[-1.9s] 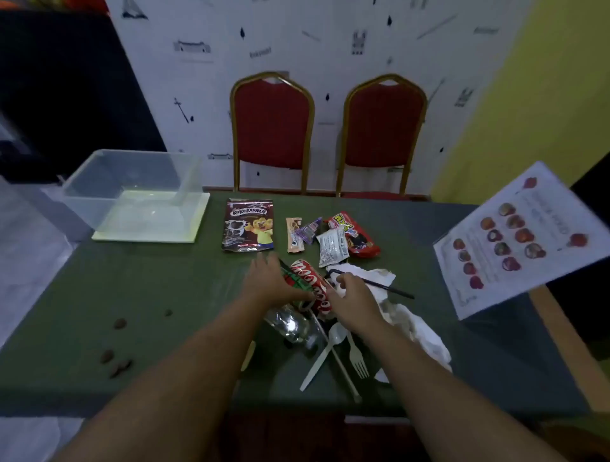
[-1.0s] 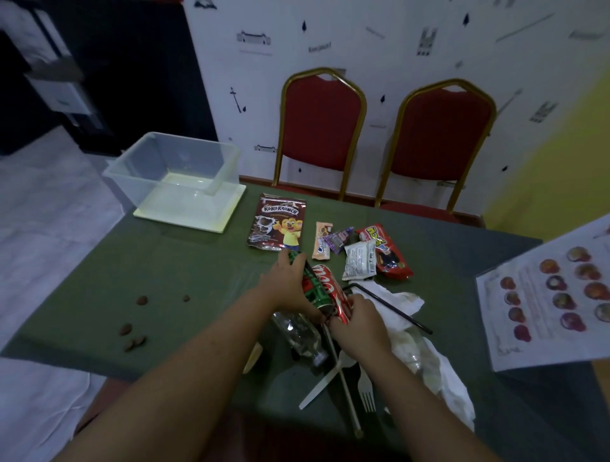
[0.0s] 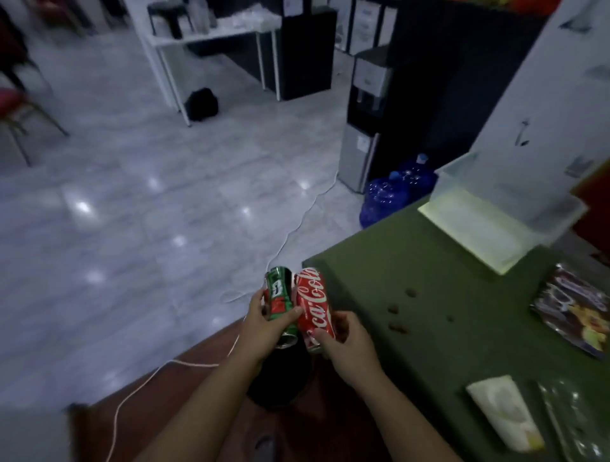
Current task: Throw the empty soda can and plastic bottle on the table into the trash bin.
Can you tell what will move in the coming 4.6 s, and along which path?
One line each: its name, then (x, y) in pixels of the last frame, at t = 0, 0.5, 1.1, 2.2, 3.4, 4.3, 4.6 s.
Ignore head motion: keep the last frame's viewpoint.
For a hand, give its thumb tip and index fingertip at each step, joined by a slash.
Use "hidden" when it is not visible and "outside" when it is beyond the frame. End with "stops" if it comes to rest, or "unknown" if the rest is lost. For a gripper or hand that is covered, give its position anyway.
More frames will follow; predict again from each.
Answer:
green soda can: (280, 303) (251, 359) hidden hidden hidden hidden hidden
red Coca-Cola can: (314, 307) (287, 360) (276, 364) (276, 364) (276, 364) (276, 364) hidden
white and yellow paper cup: (506, 412) hidden hidden (511, 409) (351, 325) (261, 358) (259, 350)
small clear plastic bottle: (575, 419) hidden hidden (564, 424) (405, 317) (293, 369) (287, 366)
left hand: (298, 314)/(277, 294) (263, 357)/(252, 363) (262, 353)/(247, 348) outside/(543, 357) (378, 351)/(340, 303) (259, 342)/(249, 351) (261, 337)/(253, 351)
right hand: (309, 335)/(320, 325) (284, 365)/(294, 369) (283, 356)/(298, 359) outside (418, 355)/(433, 337) (284, 357)/(285, 368) (288, 354)/(305, 360)

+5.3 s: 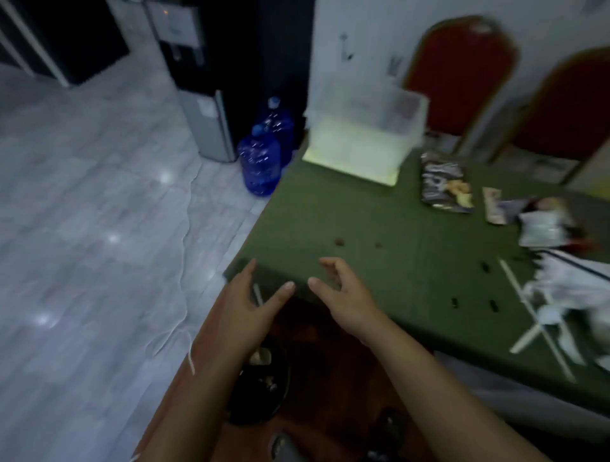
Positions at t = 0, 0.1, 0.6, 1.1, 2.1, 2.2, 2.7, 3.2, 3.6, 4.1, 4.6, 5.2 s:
white tissue with black straw: (575, 277) (575, 277) (575, 277) (576, 277) (587, 270) (586, 265) (521, 232) (399, 210) (220, 279) (195, 362) (236, 372) (235, 381)
clear plastic cup with tissue: (599, 326) (599, 326) (599, 326) (597, 324) outside outside (579, 266) (469, 222) (278, 267) (220, 331) (256, 351) (250, 369)
left hand: (293, 285)/(265, 257) (338, 281)/(298, 244) outside/(547, 262) outside outside outside (551, 249)/(569, 231) (423, 229)/(433, 209) (206, 315)/(209, 288) (184, 382)/(180, 367) (230, 378)/(229, 372) (237, 379)/(229, 378)
right hand: (307, 278)/(314, 263) (360, 275)/(367, 259) (609, 319)/outside outside outside outside outside (499, 262)/(525, 204) (284, 324)/(285, 253) (208, 372)/(209, 326) (245, 366)/(255, 342) (244, 360)/(256, 347)

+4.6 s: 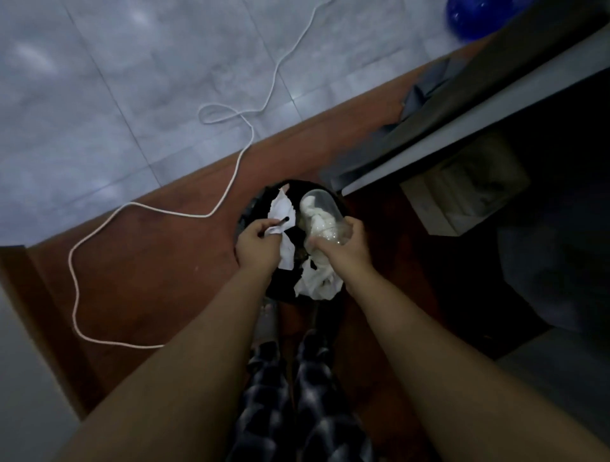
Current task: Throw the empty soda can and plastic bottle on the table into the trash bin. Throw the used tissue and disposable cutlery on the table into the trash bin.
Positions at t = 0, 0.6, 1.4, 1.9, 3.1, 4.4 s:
clear plastic cup with tissue: (323, 223) (300, 230) stops
right hand: (309, 239)/(339, 217) (310, 227)/(331, 221) unknown

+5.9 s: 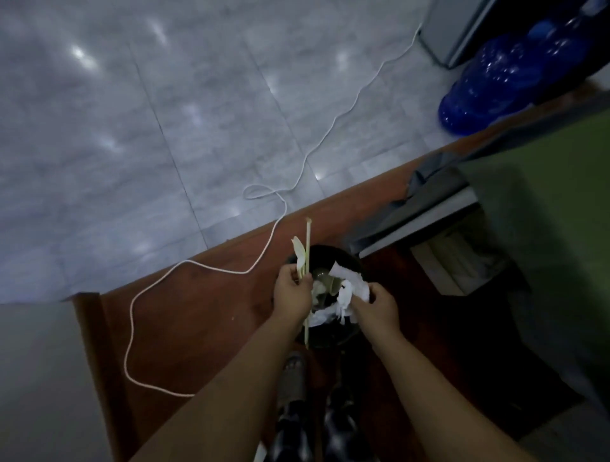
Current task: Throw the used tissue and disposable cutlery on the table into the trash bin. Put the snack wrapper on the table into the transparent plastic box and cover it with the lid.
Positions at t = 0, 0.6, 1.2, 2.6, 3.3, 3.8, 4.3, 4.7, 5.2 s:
small crumpled white tissue: (350, 288) (334, 296) (336, 318) hidden hidden hidden hidden hidden hidden
disposable spoon, fork and straw bunch: (304, 268) (316, 291) (321, 297) hidden hidden hidden hidden hidden hidden
left hand: (307, 278)/(307, 279) (313, 290)/(299, 280) (321, 286)/(310, 268) unknown
right hand: (350, 298)/(357, 306) (336, 298)/(345, 287) (351, 283)/(360, 270) unknown

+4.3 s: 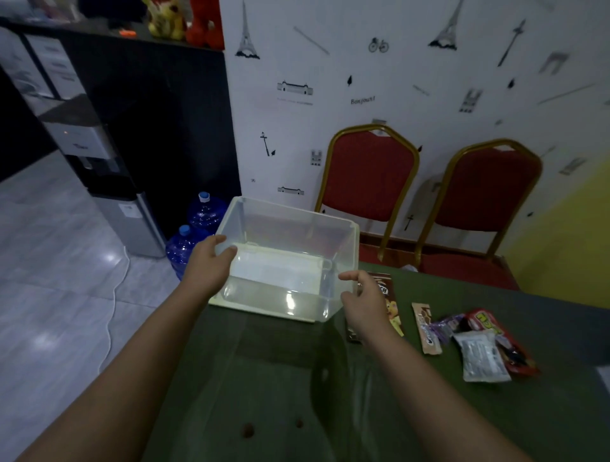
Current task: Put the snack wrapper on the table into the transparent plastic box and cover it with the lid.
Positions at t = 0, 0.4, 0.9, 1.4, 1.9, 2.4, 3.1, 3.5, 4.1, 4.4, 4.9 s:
transparent plastic box: (285, 259) (381, 333) (472, 454) outside (450, 455) (442, 455) stops
brown Koko Krunch packet: (379, 305) (379, 305) (379, 305) (379, 305) (379, 305) (379, 305) (371, 306) (371, 307) (441, 335) (454, 424) (415, 445)
left hand: (231, 244)/(223, 234) (322, 325)/(310, 303) outside/(414, 458) outside outside (407, 370)/(375, 336) (375, 302)/(370, 299) (378, 304)/(376, 301) (476, 364)/(443, 336) outside outside
right hand: (343, 294)/(338, 278) (480, 389)/(475, 371) outside outside outside (524, 404)/(521, 390) (391, 308)/(392, 307) (397, 307)/(396, 303) (519, 391)/(516, 379) outside outside

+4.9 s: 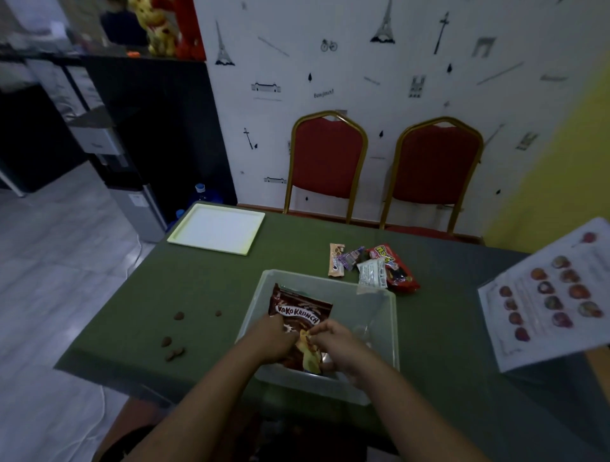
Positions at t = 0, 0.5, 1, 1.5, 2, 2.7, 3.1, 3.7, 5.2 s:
brown Koko Krunch packet: (298, 328) (301, 342) stops
slim beige snack wrapper: (336, 260) (336, 260) (336, 260) (337, 253) (334, 259) (322, 244) (305, 321) (306, 337) (305, 339)
red snack packet: (395, 268) (395, 268) (395, 268) (390, 265) (396, 270) (375, 272) (342, 315) (336, 341) (335, 345)
left hand: (298, 333)/(290, 330) (321, 296)/(317, 285) (350, 246)/(338, 234) (350, 270)/(330, 251) (330, 266)/(323, 261) (315, 258)/(308, 256) (302, 337)/(298, 338) (303, 348)/(296, 344) (354, 259)/(350, 254)
right hand: (312, 341)/(306, 337) (324, 298)/(320, 296) (386, 245)/(386, 243) (384, 280)/(399, 265) (392, 284)/(403, 279) (370, 292)/(386, 287) (338, 345)/(353, 339) (334, 370)/(342, 357) (370, 278)/(375, 274)

